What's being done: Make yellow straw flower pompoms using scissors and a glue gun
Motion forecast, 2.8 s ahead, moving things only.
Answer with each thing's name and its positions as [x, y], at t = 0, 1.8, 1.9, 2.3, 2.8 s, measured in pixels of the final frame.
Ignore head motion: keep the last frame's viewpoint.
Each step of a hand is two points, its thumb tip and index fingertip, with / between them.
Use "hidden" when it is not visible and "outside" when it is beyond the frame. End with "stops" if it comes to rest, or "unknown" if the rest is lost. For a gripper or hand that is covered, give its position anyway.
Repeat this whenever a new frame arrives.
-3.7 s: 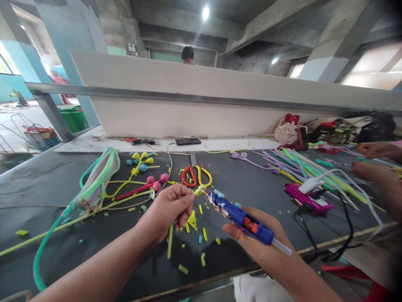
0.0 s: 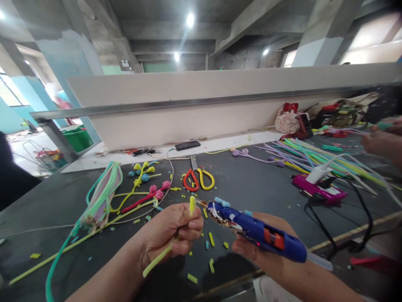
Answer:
blue hot glue gun: [258, 232] [265, 218] [262, 221] [255, 228] [252, 223]
yellow flower stem with bud: [172, 243] [176, 221] [175, 217] [182, 210] [182, 211]
left hand: [199, 213]/[193, 218] [193, 198]/[195, 211] [191, 199]/[190, 211] [183, 215]/[197, 203] [185, 219]/[198, 209]
right hand: [229, 242]/[249, 248] [246, 226]/[250, 224] unknown

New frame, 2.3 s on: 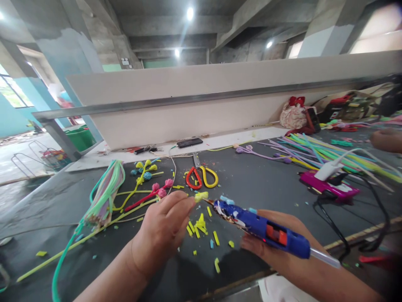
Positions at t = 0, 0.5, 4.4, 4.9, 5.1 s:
blue hot glue gun: [263, 228] [260, 224] hidden [249, 216] [243, 219]
yellow flower stem with bud: [186, 210] [186, 211] [180, 206] [180, 216] [180, 216]
left hand: [186, 214]/[201, 202] [189, 218]/[202, 208] [196, 196]/[190, 204] [192, 197]/[186, 205] [192, 198]/[187, 204]

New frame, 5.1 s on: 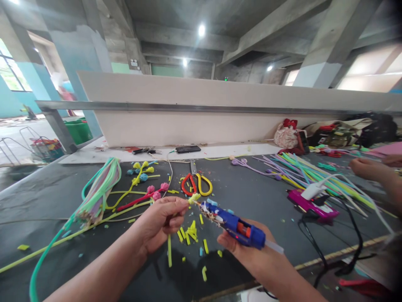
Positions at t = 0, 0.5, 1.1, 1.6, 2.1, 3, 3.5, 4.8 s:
blue hot glue gun: [235, 226] [239, 225] [249, 221] [253, 230] stops
short yellow straw piece: [201, 219] [201, 219] [201, 219] [200, 221] [211, 220] [203, 201] [199, 205] [192, 205]
left hand: [188, 203]/[183, 209] [189, 209]/[183, 213] [184, 199]/[180, 205] [187, 204]/[183, 210] [192, 210]/[187, 212] [193, 204]/[186, 208] [194, 204]/[187, 209] [197, 206]/[187, 212]
right hand: [218, 234]/[223, 236] [221, 230]/[225, 234] [259, 230]/[252, 207] [203, 216]/[202, 218] [215, 214]/[208, 218] [211, 200]/[212, 203] [208, 200]/[208, 207] [202, 201]/[202, 207]

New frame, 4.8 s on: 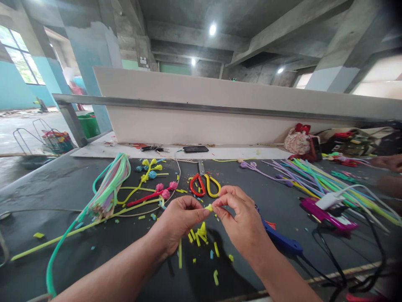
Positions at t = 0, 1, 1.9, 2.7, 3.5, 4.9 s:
short yellow straw piece: [217, 249] [217, 249] [217, 249] [217, 249] [223, 231] [215, 212]
left hand: [212, 209]/[200, 214] [213, 213]/[202, 220] [213, 212]/[200, 219] [204, 201]/[197, 212] [205, 207]/[201, 213] [209, 217]/[206, 219]
right hand: [216, 204]/[216, 210] [219, 208]/[219, 210] [219, 208]/[218, 206] [226, 213]/[223, 218] [226, 226]/[228, 230] [224, 209]/[223, 217]

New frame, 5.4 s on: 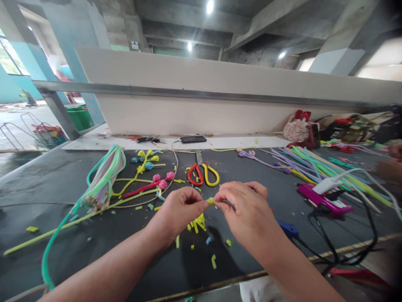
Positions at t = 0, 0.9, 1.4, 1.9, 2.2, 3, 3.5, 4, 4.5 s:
left hand: [211, 202]/[200, 208] [208, 203]/[198, 208] [207, 203]/[196, 207] [207, 203]/[197, 208] [206, 204]/[197, 208] [206, 203]/[199, 210] [206, 200]/[204, 211] [209, 213]/[201, 217] [207, 198]/[201, 214]
right hand: [221, 200]/[219, 207] [216, 199]/[216, 199] [212, 199]/[211, 201] [211, 198]/[210, 207] [211, 198]/[209, 207] [214, 196]/[214, 202] [217, 196]/[215, 201] [215, 198]/[214, 203] [211, 199]/[211, 205]

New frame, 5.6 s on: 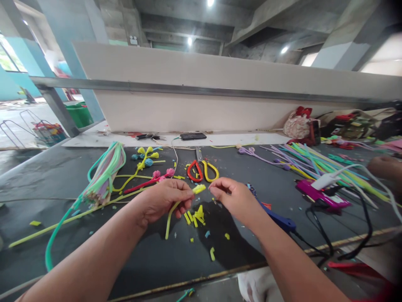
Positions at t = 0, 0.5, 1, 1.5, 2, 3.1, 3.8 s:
yellow flower stem with bud: [177, 204] [177, 204] [177, 205] [183, 204] stops
short yellow straw piece: hidden [203, 202] [213, 187] [210, 200] [205, 197] stops
left hand: [197, 192]/[190, 201] [197, 196]/[190, 200] [199, 197]/[191, 201] [197, 201]/[192, 205] [201, 199]/[192, 204] stops
right hand: [211, 189]/[209, 191] [210, 203]/[203, 205] [218, 187]/[220, 192] [216, 195]/[216, 202] [213, 194]/[214, 200] [212, 196]/[209, 199] [208, 194]/[208, 197]

